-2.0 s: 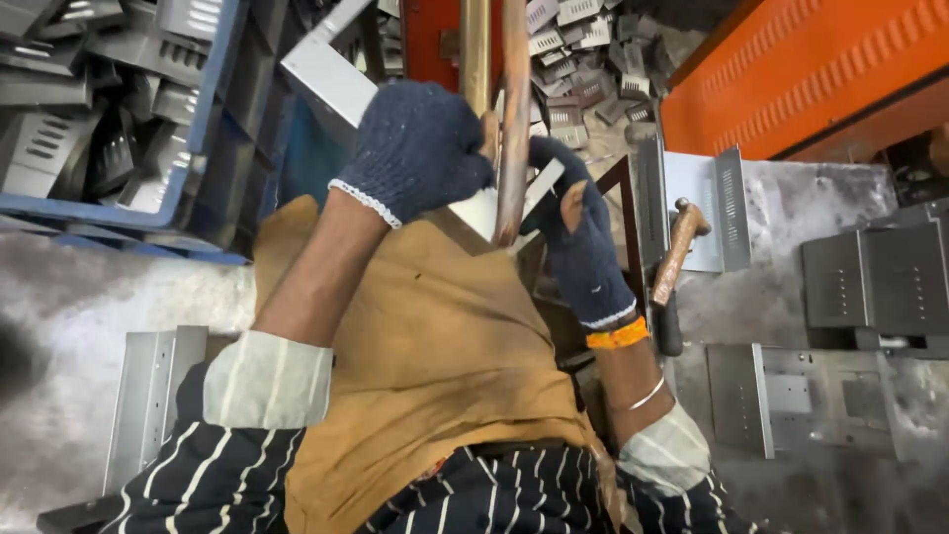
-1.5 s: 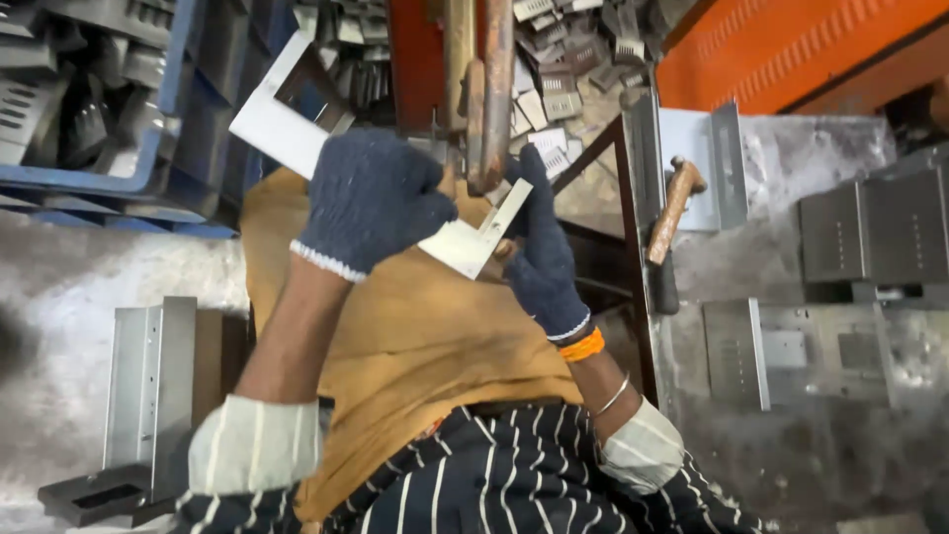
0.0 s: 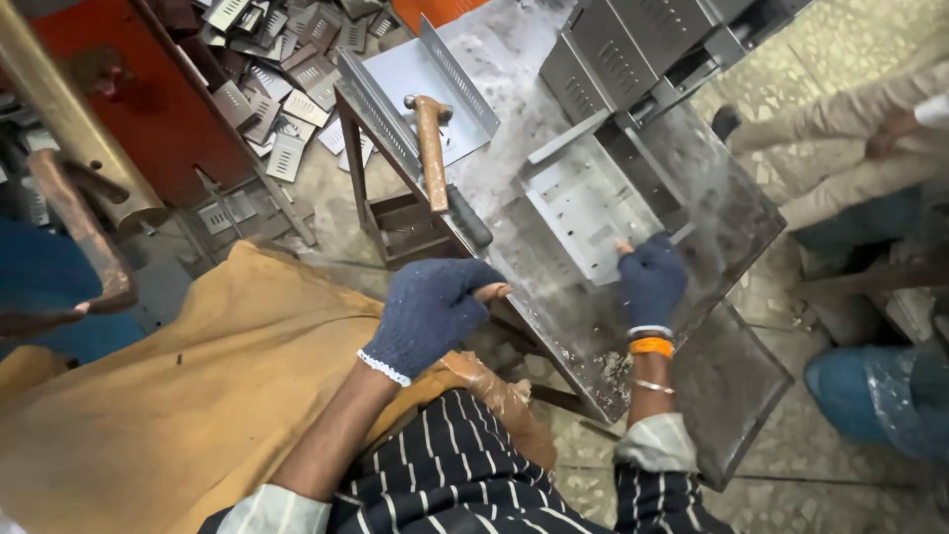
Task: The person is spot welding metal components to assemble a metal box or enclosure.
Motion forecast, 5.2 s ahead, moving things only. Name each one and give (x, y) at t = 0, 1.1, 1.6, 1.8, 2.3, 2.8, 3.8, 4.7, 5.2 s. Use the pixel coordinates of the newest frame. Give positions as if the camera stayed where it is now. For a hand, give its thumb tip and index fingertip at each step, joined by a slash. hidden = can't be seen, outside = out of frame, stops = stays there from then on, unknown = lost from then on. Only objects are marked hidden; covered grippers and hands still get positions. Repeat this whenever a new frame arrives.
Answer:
grey sheet-metal enclosure: (601, 208) (577, 190) (215, 298) stops
left hand: (502, 293)/(497, 287) (458, 282)/(468, 266) (146, 328)/(160, 321) outside outside outside outside outside outside
right hand: (617, 245)/(630, 263) (523, 231)/(533, 225) (211, 339)/(204, 343) (37, 443)/outside outside (10, 408)/(11, 347) (71, 394)/(74, 344) (80, 413)/(96, 362) outside

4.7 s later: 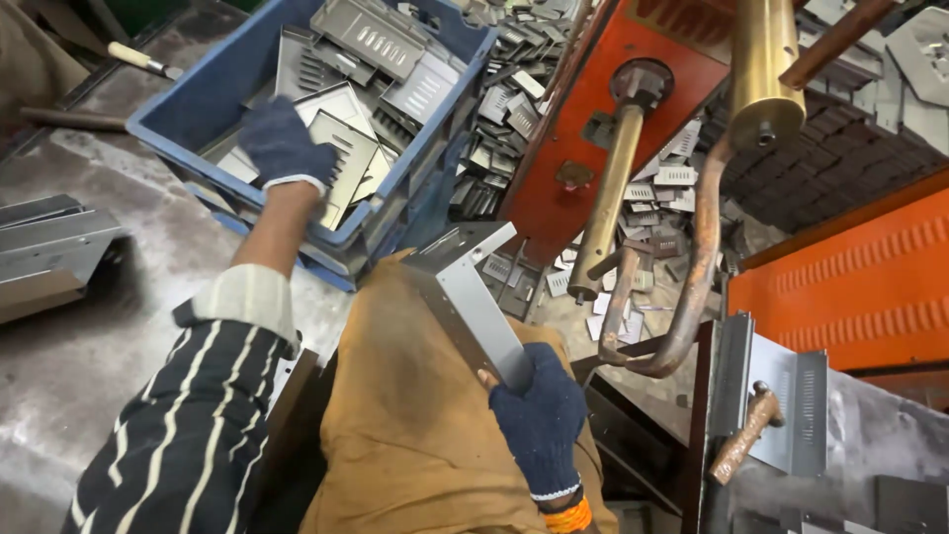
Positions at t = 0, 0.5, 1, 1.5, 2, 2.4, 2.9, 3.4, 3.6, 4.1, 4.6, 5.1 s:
bent metal chassis with holes: (467, 304) (547, 245) (804, 364) (671, 365) (674, 364) (687, 342) (692, 296) (707, 299) (706, 303) (689, 340) (711, 329) (719, 325)
louvered metal side panel: (308, 148) (300, 106) (451, 265) (540, 370) (557, 361) (572, 352) (589, 289) (597, 287) (599, 293) (620, 414) (637, 417) (649, 415)
left hand: (331, 145)/(292, 116) (269, 118)/(266, 84) (454, 246)/(505, 232) (524, 358)/(546, 376) (553, 340)/(573, 355) (606, 414)/(559, 318) (618, 352)/(570, 262) (624, 355)/(579, 259) (627, 358)/(585, 264) (588, 340)/(604, 295) (595, 353)/(611, 338) (598, 350)/(616, 339)
right hand: (482, 372)/(521, 361) (545, 358)/(586, 339) (797, 418)/(786, 377) (646, 442)/(657, 401) (644, 438)/(664, 399) (673, 427)/(677, 388) (685, 356)/(681, 325) (677, 358)/(663, 343) (685, 366)/(679, 334) (737, 412)/(714, 372) (728, 387)/(735, 366) (738, 383)/(756, 341)

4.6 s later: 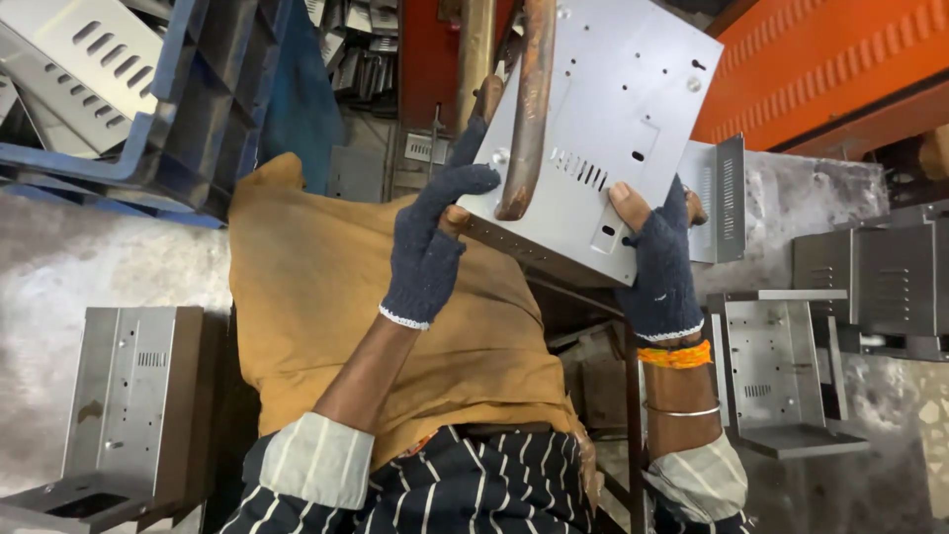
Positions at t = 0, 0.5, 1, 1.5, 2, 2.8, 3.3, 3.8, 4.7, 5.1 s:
bent metal chassis with holes: (596, 133) (603, 126) (572, 83) (536, 76) (544, 71) (477, 87) (507, 221) (602, 189) (601, 173) (574, 273)
louvered metal side panel: (534, 255) (544, 249) (548, 217) hidden hidden (446, 228) (447, 195) (468, 191) (473, 184) (450, 285)
left hand: (461, 203)/(484, 181) (470, 198)/(489, 179) (473, 200)/(480, 165) (495, 220)/(485, 173) (470, 230)/(439, 156) (376, 209)/(369, 161) (440, 189)/(369, 169) (490, 216)/(472, 112) (489, 200)/(479, 112) (315, 240)/(375, 207)
right hand: (619, 191)/(627, 167) (625, 184)/(641, 131) (631, 126)/(617, 83) (602, 98)/(584, 59) (605, 117)/(585, 85) (535, 146)/(545, 105) (577, 198)/(621, 161) (534, 186)/(550, 197) (528, 178)/(544, 181) (533, 246)/(564, 285)

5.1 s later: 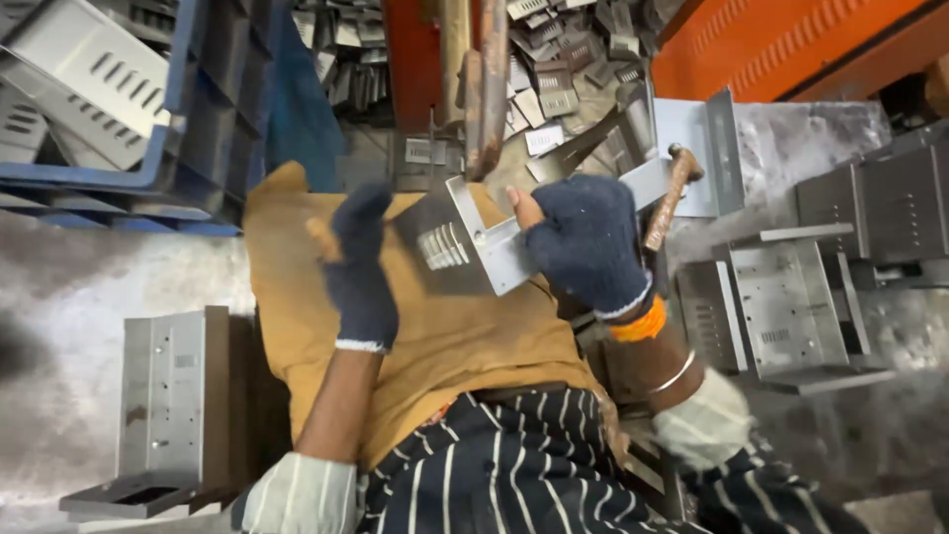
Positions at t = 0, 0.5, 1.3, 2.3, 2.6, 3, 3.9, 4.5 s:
bent metal chassis with holes: (556, 215) (468, 264) (394, 128) (390, 100) (400, 96) (393, 100) (942, 310) (791, 290)
louvered metal side panel: (442, 242) (456, 253) (509, 178) (513, 161) (520, 147) (522, 155) (782, 309) (758, 319)
left hand: (316, 225)/(369, 192) (369, 257)/(375, 252) (446, 141)/(420, 151) (454, 141)/(434, 137) (465, 130)/(444, 123) (458, 136)/(439, 131) (683, 306)/(695, 292) (600, 264)/(602, 257)
right hand: (514, 194)/(549, 229) (570, 225)/(546, 255) (500, 206)/(524, 123) (497, 192)/(517, 121) (560, 137)/(534, 102) (574, 147)/(538, 97) (788, 310)/(822, 313) (710, 258)/(737, 246)

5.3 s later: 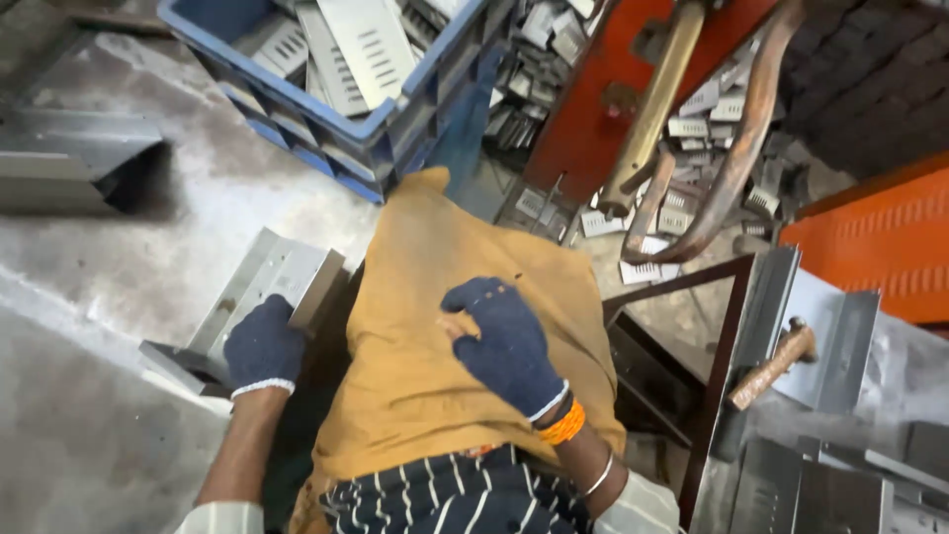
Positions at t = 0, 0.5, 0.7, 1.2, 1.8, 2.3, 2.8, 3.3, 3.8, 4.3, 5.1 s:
bent metal chassis with holes: (252, 311) (363, 239) (521, 198) (526, 243) (940, 266) (792, 304) (778, 296) (740, 283) (741, 297) (738, 292) (780, 240)
louvered metal side panel: (368, 44) (368, 44) (368, 44) (386, 63) (437, 187) (552, 284) (558, 257) (568, 269) (590, 287) (595, 283) (639, 217)
left hand: (300, 329)/(281, 317) (376, 253)/(367, 183) (370, 109)/(357, 100) (338, 40)/(401, 78) (450, 174)/(464, 146) (542, 264)/(560, 295) (534, 221)/(558, 271) (545, 225)/(555, 283) (576, 239)/(600, 276) (599, 260)/(605, 253) (663, 284)/(613, 177)
right hand: (447, 325)/(451, 307) (421, 293)/(451, 248) (516, 280)/(564, 285) (529, 311)/(578, 313) (841, 372)/(897, 324) (775, 346)/(785, 312) (763, 350)/(758, 314) (727, 348)/(723, 313) (686, 359)/(698, 330) (687, 358)/(700, 329) (733, 291)/(720, 261)

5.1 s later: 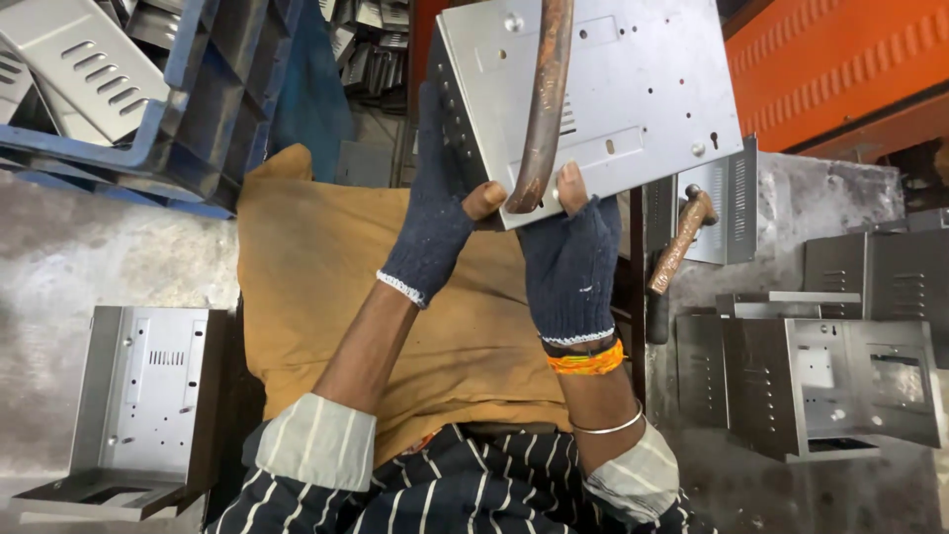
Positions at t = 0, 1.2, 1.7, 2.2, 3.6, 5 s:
bent metal chassis with holes: (590, 101) (600, 127) (600, 136) (626, 130) (585, 78) (543, 159)
louvered metal side panel: (463, 122) (479, 208) (545, 249) (549, 251) (570, 217) (453, 199)
left hand: (508, 190)/(430, 83) (417, 162)/(395, 101) (482, 196)/(512, 148) (483, 191)/(505, 171) (506, 222)/(477, 139) (473, 217)/(418, 184)
right hand: (577, 172)/(564, 142) (597, 204)/(605, 155) (666, 177)/(645, 160) (656, 182)/(655, 152) (644, 106)/(633, 70) (604, 195)/(618, 169)

